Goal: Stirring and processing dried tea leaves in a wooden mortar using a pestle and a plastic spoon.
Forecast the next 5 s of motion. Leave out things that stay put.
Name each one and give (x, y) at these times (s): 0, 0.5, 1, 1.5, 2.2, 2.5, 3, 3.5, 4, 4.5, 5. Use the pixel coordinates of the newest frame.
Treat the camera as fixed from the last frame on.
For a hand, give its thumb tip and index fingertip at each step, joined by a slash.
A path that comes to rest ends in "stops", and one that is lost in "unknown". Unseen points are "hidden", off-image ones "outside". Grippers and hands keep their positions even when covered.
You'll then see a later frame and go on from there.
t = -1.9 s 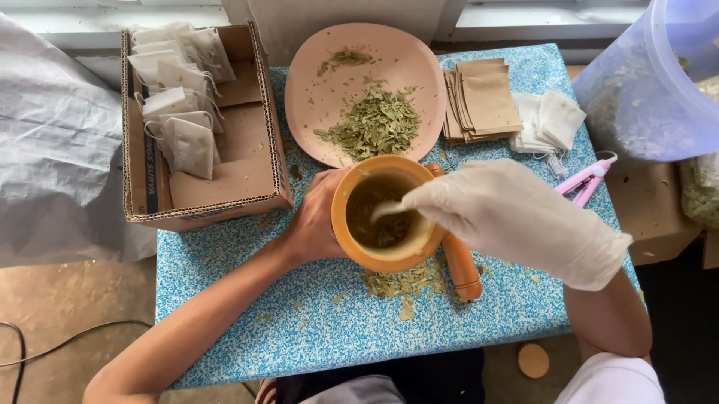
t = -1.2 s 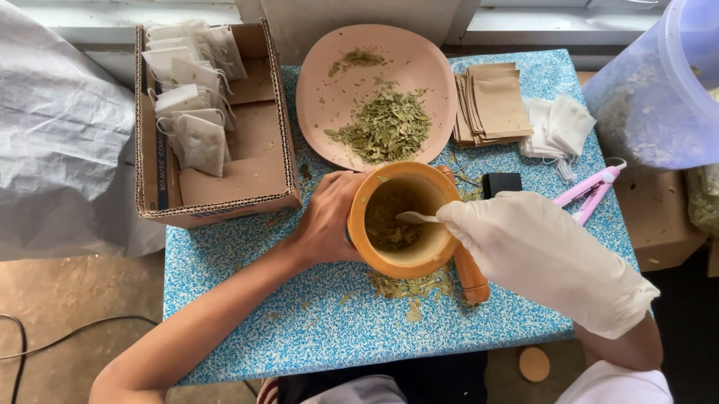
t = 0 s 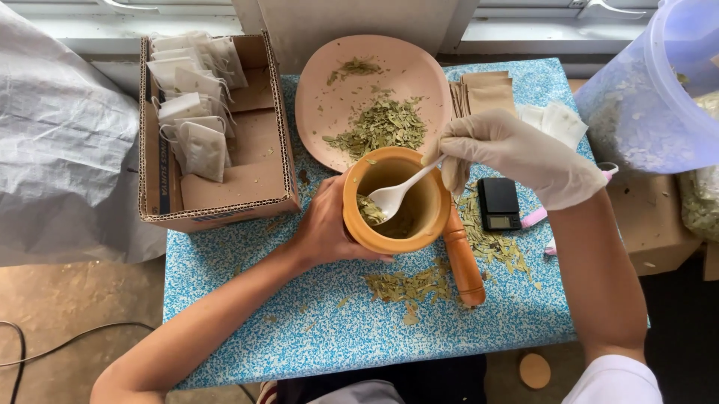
white plastic spoon: (407, 185) (430, 119) (411, 101) (398, 183) (400, 206) (406, 220) (397, 197) (388, 178) (395, 184) (405, 198) (394, 220)
right hand: (437, 146)/(440, 176) (479, 88)/(462, 104) (457, 104)/(435, 101) (439, 192)/(420, 180) (422, 206)/(419, 206) (423, 205)/(456, 223) (424, 151)/(438, 187) (417, 162)/(410, 170) (424, 187)/(416, 181) (427, 206)/(416, 204) (410, 207)/(432, 234)

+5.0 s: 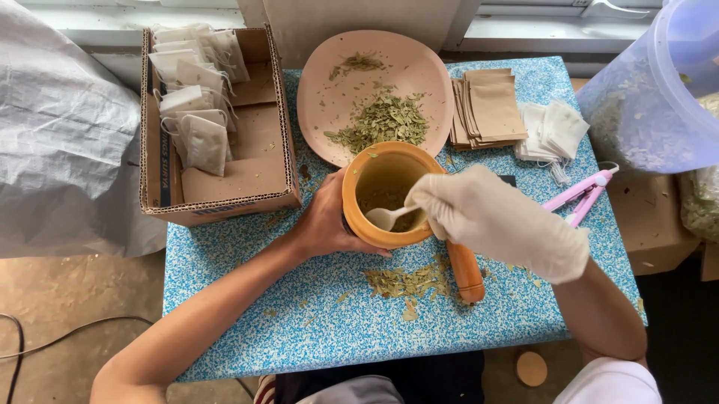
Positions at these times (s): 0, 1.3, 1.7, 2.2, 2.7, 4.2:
wooden mortar: (394, 196) (394, 195) (398, 211) (393, 205) (395, 201) (397, 200)
white plastic spoon: (395, 213) (420, 100) (415, 115) (374, 199) (400, 198) (396, 190)
right hand: (411, 200)/(433, 228) (459, 91)/(444, 95) (505, 96)/(473, 103) (404, 210)/(394, 204) (427, 207)/(411, 196) (426, 149)/(418, 183)

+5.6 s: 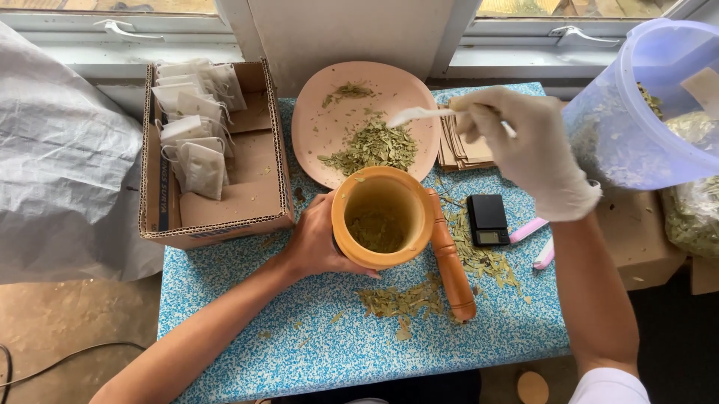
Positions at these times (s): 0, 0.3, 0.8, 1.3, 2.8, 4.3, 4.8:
white plastic spoon: (424, 113) (387, 196) (374, 224) (381, 210) (383, 214) (399, 207) (374, 207)
right hand: (468, 108)/(451, 108) (422, 207)/(405, 193) (401, 229)/(390, 231) (404, 222)/(399, 222) (411, 175)/(407, 206) (451, 207)/(427, 201) (411, 221)/(388, 208)

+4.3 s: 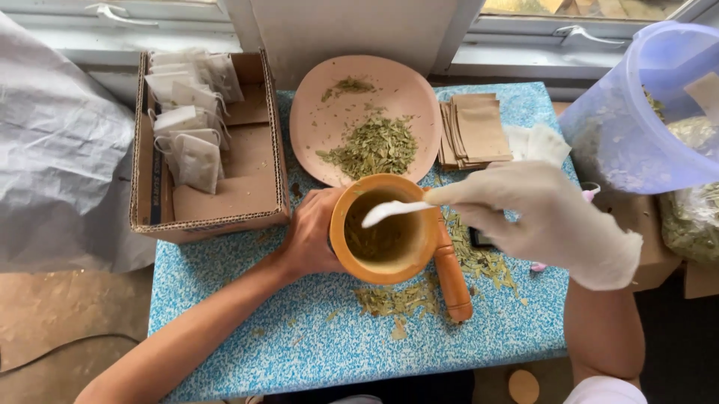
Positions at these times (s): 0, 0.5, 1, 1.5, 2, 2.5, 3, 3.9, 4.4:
wooden mortar: (383, 229) (385, 229) (384, 223) (386, 224) (384, 220) (384, 220) (384, 219) (379, 210) (380, 211)
white plastic spoon: (400, 209) (374, 207) (394, 230) (378, 245) (378, 221) (389, 205) (414, 133) (369, 211) (374, 227)
left hand: (372, 260)/(353, 190) (373, 260)/(353, 189) (372, 262)/(352, 187) (374, 263)/(352, 187) (374, 274)/(353, 185) (377, 280)/(360, 185) (371, 279)/(363, 185) (373, 268)/(350, 176) (373, 269)/(351, 176)
right hand: (453, 210)/(429, 203) (411, 222)/(389, 208) (442, 235)/(411, 231) (405, 265)/(397, 255) (405, 202)/(390, 217) (419, 162)/(423, 190) (458, 113)/(440, 125) (395, 219)/(383, 210) (402, 235)/(389, 228)

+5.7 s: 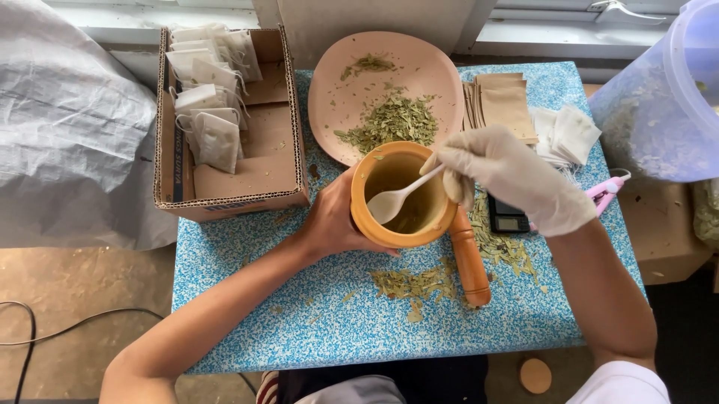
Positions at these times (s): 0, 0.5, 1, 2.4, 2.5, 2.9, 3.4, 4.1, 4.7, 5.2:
wooden mortar: (403, 196) (404, 197) (404, 197) (405, 202) (407, 201) (406, 199) (405, 199) (405, 200) (378, 216) (271, 243)
white plastic spoon: (404, 192) (410, 175) (439, 109) (397, 209) (399, 201) (412, 177) (429, 106) (426, 208) (388, 196) (285, 214)
left hand: (397, 253)/(375, 161) (395, 257)/(375, 159) (393, 254)/(374, 159) (394, 262)/(377, 167) (399, 261)/(380, 165) (398, 261)/(378, 163) (393, 259)/(377, 162) (393, 260)/(378, 165) (370, 274)/(344, 173) (285, 280)/(228, 218)
right hand: (436, 154)/(433, 184) (446, 128)/(456, 161) (492, 96)/(471, 100) (421, 193)/(407, 209) (426, 175)/(416, 197) (448, 137)/(449, 162) (496, 81)/(472, 96) (465, 179)/(433, 170) (417, 131)/(405, 121) (428, 205)/(434, 176)

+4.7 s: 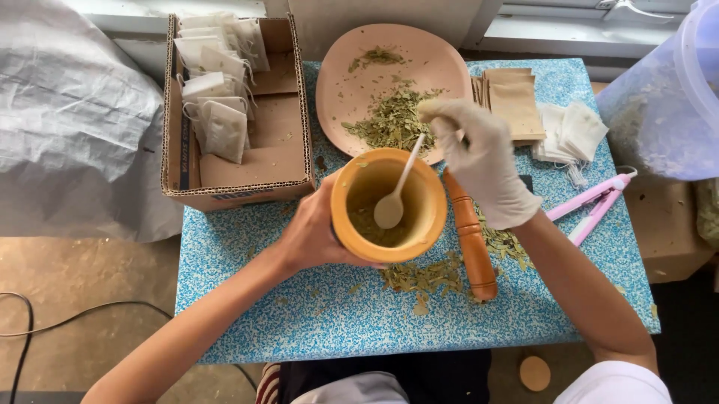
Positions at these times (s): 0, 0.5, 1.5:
wooden mortar: (389, 206) (280, 233) (272, 231)
white plastic spoon: (399, 187) (294, 204) (287, 205)
wooden pestle: (469, 236) (472, 241) (481, 221)
left hand: (379, 266)/(356, 163) (293, 270)/(237, 206) (292, 295)/(211, 209)
right hand: (430, 122)/(418, 111) (437, 199)/(444, 169) (381, 216)/(380, 172)

